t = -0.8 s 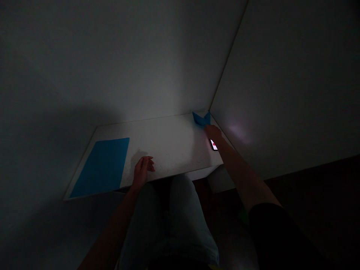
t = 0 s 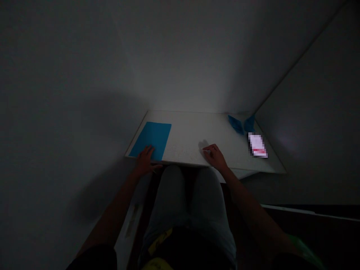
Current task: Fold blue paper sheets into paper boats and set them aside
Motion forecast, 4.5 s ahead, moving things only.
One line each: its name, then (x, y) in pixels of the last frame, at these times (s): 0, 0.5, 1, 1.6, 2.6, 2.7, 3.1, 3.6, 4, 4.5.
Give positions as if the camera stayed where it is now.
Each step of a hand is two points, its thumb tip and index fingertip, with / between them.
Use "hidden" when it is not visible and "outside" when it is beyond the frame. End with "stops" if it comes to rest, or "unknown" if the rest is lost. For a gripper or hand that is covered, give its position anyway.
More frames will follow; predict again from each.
blue paper sheet: (151, 140) (179, 148) (199, 141) (200, 142) (198, 147) (198, 148) (197, 150) (196, 151) (196, 156) (197, 154)
left hand: (162, 163)/(157, 149) (172, 162)/(178, 160) (180, 136)/(175, 126) (186, 140)/(186, 140) (189, 142)/(185, 135) (189, 143)/(184, 133) (186, 143)/(189, 140) (194, 162)/(196, 149) (193, 168)/(195, 158) (193, 163)/(194, 157)
right hand: (205, 152)/(203, 149) (189, 160)/(188, 148) (212, 137)/(210, 133) (214, 143)/(213, 142) (210, 145)/(214, 136) (209, 145)/(214, 136) (205, 148)/(205, 143) (198, 160)/(198, 150) (201, 167)/(200, 156) (202, 161)/(200, 155)

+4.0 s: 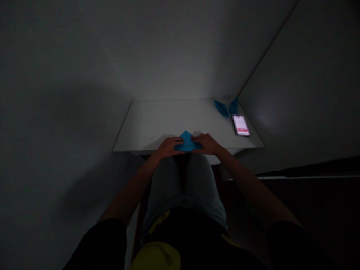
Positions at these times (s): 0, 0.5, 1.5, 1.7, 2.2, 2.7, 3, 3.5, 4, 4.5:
blue paper sheet: (186, 143) (187, 140) (186, 142) (186, 143) (186, 143) (188, 143) (187, 135) (187, 143) (188, 147) (188, 146)
left hand: (184, 154)/(185, 145) (183, 149)/(184, 144) (181, 148)/(181, 145) (179, 146)/(178, 145) (181, 147)/(183, 143) (176, 149)/(180, 145) (175, 132)/(174, 133) (177, 142)/(178, 138) (174, 150)/(179, 146) (176, 145)/(177, 140)
right hand: (192, 152)/(189, 142) (192, 147)/(190, 141) (193, 146)/(192, 142) (195, 144)/(193, 142) (193, 146)/(190, 141) (200, 148)/(195, 145) (201, 132)/(200, 129) (198, 142)/(193, 138) (202, 148)/(197, 146) (199, 141)/(197, 139)

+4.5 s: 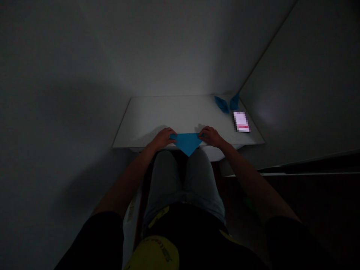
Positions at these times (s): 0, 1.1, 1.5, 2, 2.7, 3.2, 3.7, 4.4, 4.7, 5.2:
blue paper sheet: (188, 143) (189, 145) (189, 133) (188, 128) (188, 127) (188, 126) (189, 130) (185, 133) (187, 136) (187, 138)
left hand: (176, 141)/(177, 137) (177, 147)/(178, 143) (176, 136)/(175, 134) (180, 135)/(177, 132) (179, 132)/(176, 130) (176, 131)/(175, 128) (177, 131)/(175, 131) (181, 137)/(180, 132) (181, 135)/(181, 134) (183, 140)/(186, 135)
right hand: (199, 137)/(197, 135) (200, 145)/(199, 141) (202, 137)/(202, 136) (199, 132)/(199, 128) (198, 133)/(199, 127) (198, 131)/(199, 127) (198, 131)/(199, 126) (189, 139)/(185, 134) (194, 134)/(192, 133) (191, 142)/(188, 135)

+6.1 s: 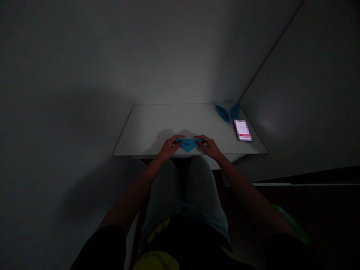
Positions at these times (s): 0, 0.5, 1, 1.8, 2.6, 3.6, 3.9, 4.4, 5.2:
blue paper sheet: (188, 144) (190, 141) (190, 136) (191, 137) (190, 137) (188, 139) (188, 132) (187, 135) (184, 135)
left hand: (182, 143)/(185, 138) (186, 141)/(184, 136) (189, 143)/(187, 138) (192, 145)/(190, 137) (187, 141)/(188, 133) (184, 135)/(185, 137) (177, 130)/(177, 135) (185, 136)/(180, 135) (173, 129)/(174, 134)
right hand: (196, 143)/(193, 139) (196, 136)/(195, 135) (187, 138)/(189, 132) (189, 140)/(189, 134) (193, 137)/(191, 131) (193, 135)/(194, 137) (199, 131)/(200, 132) (192, 137)/(199, 133) (197, 132)/(195, 137)

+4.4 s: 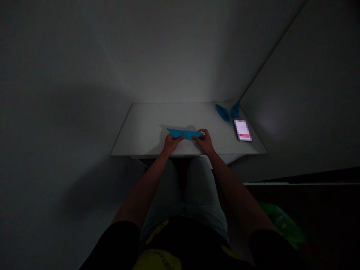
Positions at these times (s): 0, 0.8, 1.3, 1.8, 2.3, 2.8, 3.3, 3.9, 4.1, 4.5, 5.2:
blue paper sheet: (186, 134) (184, 135) (186, 138) (214, 117) (224, 119) (224, 119) (223, 115) (192, 119) (180, 126) (183, 136) (182, 135)
left hand: (185, 135)/(180, 135) (172, 128)/(174, 134) (176, 129)/(177, 134) (178, 131)/(178, 134) (180, 132)/(180, 136) (181, 133)/(181, 136) (181, 134)/(182, 136) (180, 131)/(178, 130) (181, 131)/(177, 129) (179, 131)/(179, 135) (182, 135)/(182, 136)
right hand: (192, 137)/(198, 132) (197, 132)/(195, 137) (198, 147)/(195, 145) (220, 128)/(217, 127) (224, 133)/(223, 128) (222, 127)/(228, 121) (222, 125)/(221, 124) (199, 130)/(195, 133) (190, 135)/(188, 136) (189, 135)/(190, 129) (186, 138)/(187, 137)

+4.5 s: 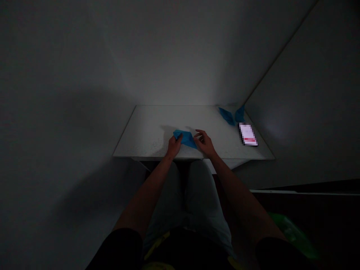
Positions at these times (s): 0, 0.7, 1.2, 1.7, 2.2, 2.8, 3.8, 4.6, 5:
blue paper sheet: (186, 139) (185, 138) (187, 143) (190, 144) (189, 144) (190, 144) (194, 144) (194, 141) (188, 139)
left hand: (182, 133)/(182, 137) (184, 138)/(185, 138) (185, 136)/(183, 135) (185, 136)/(183, 137) (186, 136)/(184, 134) (186, 135)/(182, 135) (190, 139)/(187, 135) (192, 137)/(191, 136) (185, 131)/(185, 133)
right hand: (193, 138)/(193, 132) (189, 141)/(190, 140) (189, 143)/(191, 136) (193, 138)/(194, 136) (191, 140)/(193, 139) (192, 140)/(193, 139) (197, 135)/(198, 137) (192, 139)/(194, 133) (189, 143)/(191, 137)

